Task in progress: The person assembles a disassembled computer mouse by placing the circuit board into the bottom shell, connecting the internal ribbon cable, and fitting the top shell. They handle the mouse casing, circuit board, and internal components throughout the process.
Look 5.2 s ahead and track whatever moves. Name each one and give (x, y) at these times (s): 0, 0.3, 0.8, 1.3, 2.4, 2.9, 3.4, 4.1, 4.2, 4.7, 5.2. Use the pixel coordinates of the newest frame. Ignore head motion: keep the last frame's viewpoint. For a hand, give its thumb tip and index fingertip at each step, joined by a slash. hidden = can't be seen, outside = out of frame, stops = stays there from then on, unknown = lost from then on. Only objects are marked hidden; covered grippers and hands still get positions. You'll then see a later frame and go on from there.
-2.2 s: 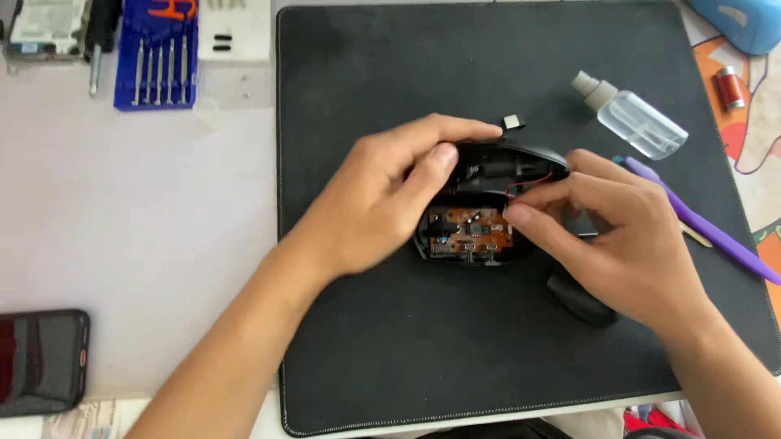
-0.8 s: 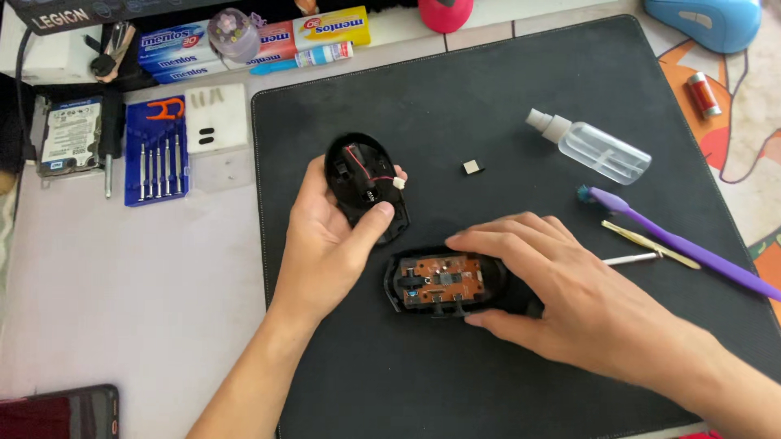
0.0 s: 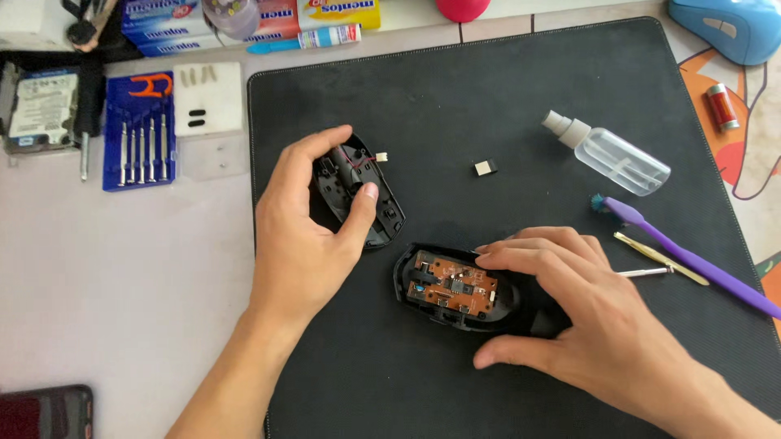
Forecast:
black mouse top shell with red wires: (360, 191) (357, 189) (352, 171) stops
orange mouse circuit board: (453, 284) (451, 284) (451, 284) (451, 284) (457, 284) (459, 282) (461, 284) (461, 267) (469, 269) (516, 257) (534, 199)
small white cable connector: (382, 157) (376, 153) (369, 138) stops
left hand: (365, 187)/(348, 133) (361, 189)/(347, 128) (394, 215)/(391, 166) (461, 331)/(466, 251) (430, 282)/(433, 271) (428, 286)/(423, 275) (432, 286)/(428, 272) (413, 263)/(414, 259) (411, 259)/(416, 254) (441, 268)/(446, 252) (347, 181)/(324, 108)
right hand: (478, 368)/(481, 261) (508, 278)/(492, 274) (538, 270)/(487, 271) (502, 272)/(491, 270) (498, 297)/(496, 285) (501, 297)/(502, 284) (505, 301)/(504, 295) (507, 311)/(501, 291) (511, 314)/(516, 289) (507, 319)/(498, 184) (559, 215)/(499, 143)

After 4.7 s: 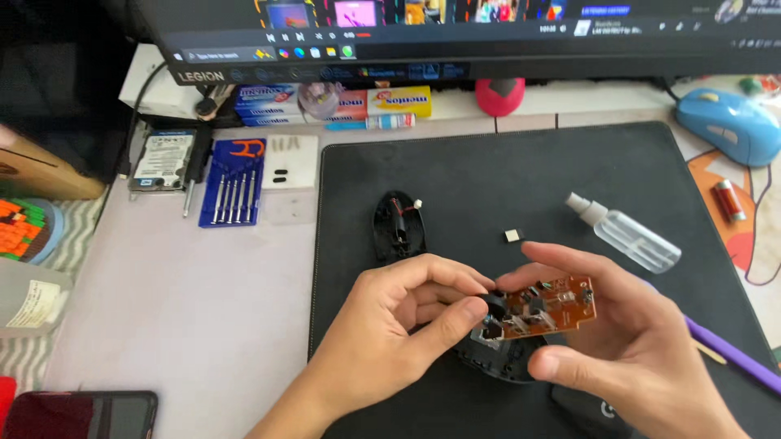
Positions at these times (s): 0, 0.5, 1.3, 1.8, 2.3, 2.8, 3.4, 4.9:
black mouse top shell with red wires: (398, 228) (398, 228) (419, 272) (418, 261) (397, 250) (379, 239) (375, 239) (372, 242)
orange mouse circuit board: (541, 309) (555, 264) (528, 231) (430, 215) (428, 228) (422, 252) (420, 252) (414, 253)
small white cable connector: (417, 204) (417, 204) (405, 235) (411, 238) (399, 238) (398, 242) stops
left hand: (480, 311)/(483, 299) (401, 236)/(387, 178) (407, 253)/(406, 237) (406, 242)/(404, 235) (397, 232)/(385, 234) (395, 234)/(380, 246) (393, 234)/(377, 248) (385, 235)/(380, 247)
right hand: (533, 361)/(527, 249) (576, 278)/(527, 216) (561, 214)/(494, 219) (448, 197)/(444, 246) (443, 221)/(427, 258) (431, 253)/(409, 241) (427, 257)/(411, 244) (423, 268)/(403, 255)

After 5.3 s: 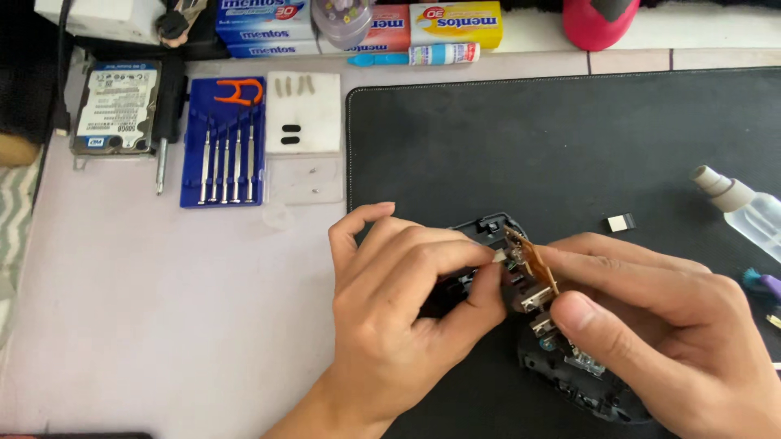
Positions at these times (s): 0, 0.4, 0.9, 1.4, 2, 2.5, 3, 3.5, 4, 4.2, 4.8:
black mouse top shell with red wires: (470, 256) (486, 254) (486, 276) (474, 287) (480, 288) (486, 285) (479, 291) (473, 291) (478, 292) stops
orange mouse circuit board: (532, 270) (570, 255) (545, 238) (524, 248) (522, 256) (529, 268) (526, 267) (527, 263) stops
left hand: (497, 253)/(487, 264) (505, 255)/(498, 249) (494, 257)/(487, 244) (490, 260)/(490, 245) (493, 262)/(492, 251) (495, 264)/(492, 253) stops
right hand: (556, 299)/(507, 265) (604, 279)/(545, 208) (586, 242)/(517, 196) (554, 252)/(493, 219) (554, 264)/(493, 229) (550, 273)/(498, 235) (546, 276)/(498, 233) (550, 267)/(495, 233) (555, 268)/(498, 231) (555, 266)/(498, 235) (562, 262)/(502, 233)

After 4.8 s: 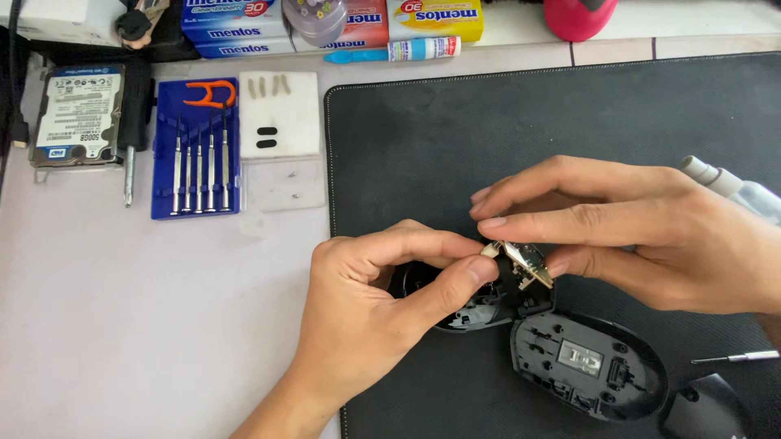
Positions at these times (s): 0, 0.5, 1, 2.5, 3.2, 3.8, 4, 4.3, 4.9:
right hand: (556, 259)/(493, 232) (551, 262)/(492, 234) (555, 258)/(494, 234) (548, 266)/(491, 239) (543, 276)/(497, 241) (538, 275)/(493, 241) (542, 270)/(495, 241) (554, 269)/(498, 241) (558, 264)/(498, 236)

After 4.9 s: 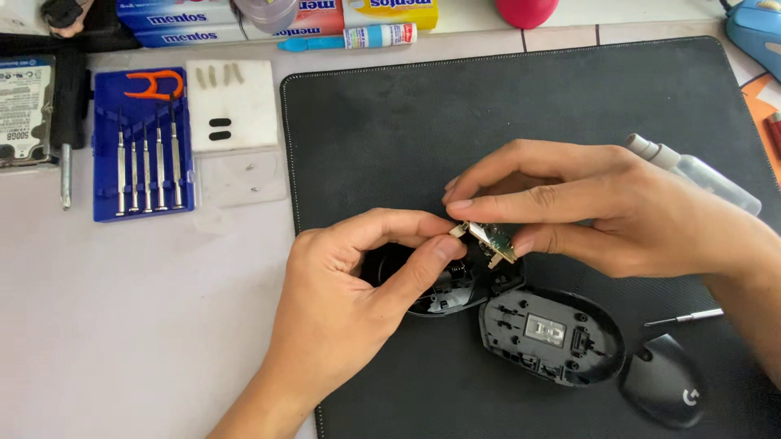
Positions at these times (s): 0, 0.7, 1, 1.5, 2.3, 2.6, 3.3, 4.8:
black mouse top shell with red wires: (443, 280) (443, 283) (443, 283) (442, 283) (441, 283) (442, 283) (456, 278) (456, 295)
orange mouse circuit board: (492, 241) (490, 244) (489, 242) (488, 242) (489, 242) (488, 242) (543, 176) hidden
small white cable connector: (458, 230) (457, 232) (457, 231) (456, 230) (456, 230) (457, 231) (461, 243) (491, 294)
left hand: (454, 246)/(455, 238) (455, 249)/(453, 240) (454, 248)/(453, 239) (455, 248)/(453, 239) (454, 248)/(452, 239) (454, 248)/(451, 239) (458, 254)/(456, 247) (482, 296)/(482, 296)
right hand: (513, 239)/(455, 215) (510, 242)/(452, 220) (514, 243)/(454, 215) (511, 246)/(453, 215) (511, 246)/(452, 214) (511, 244)/(452, 216) (566, 208)/(547, 135) (527, 293)/(504, 286)

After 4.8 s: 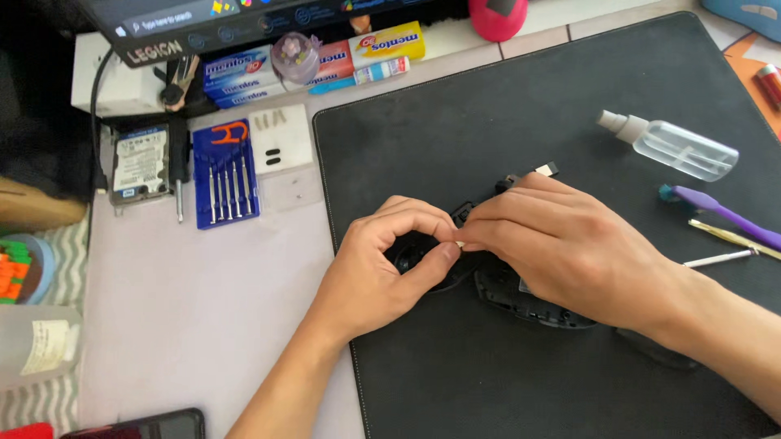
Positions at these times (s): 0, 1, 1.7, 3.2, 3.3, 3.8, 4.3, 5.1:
black mouse top shell with red wires: (437, 250) (447, 240) (428, 241) (447, 233) stops
orange mouse circuit board: hidden (537, 210) (537, 210) (610, 196) (595, 199) (580, 232) (611, 225) (630, 221)
small white cable connector: (459, 244) (465, 247) (637, 161) (734, 182) (712, 185) (692, 185) (668, 209) (641, 245)
left hand: (455, 248)/(455, 248) (460, 248)/(454, 260) (406, 233)/(417, 206) (611, 206)/(615, 183) (574, 187)/(610, 176) (561, 233)/(562, 237) (619, 240)/(596, 199) (650, 265)/(636, 237)
right hand: (480, 238)/(465, 235) (522, 184)/(534, 187) (643, 174)/(638, 165) (740, 203)/(741, 172) (716, 200)/(715, 174) (690, 190)/(681, 185) (677, 222)/(671, 201) (654, 260)/(658, 241)

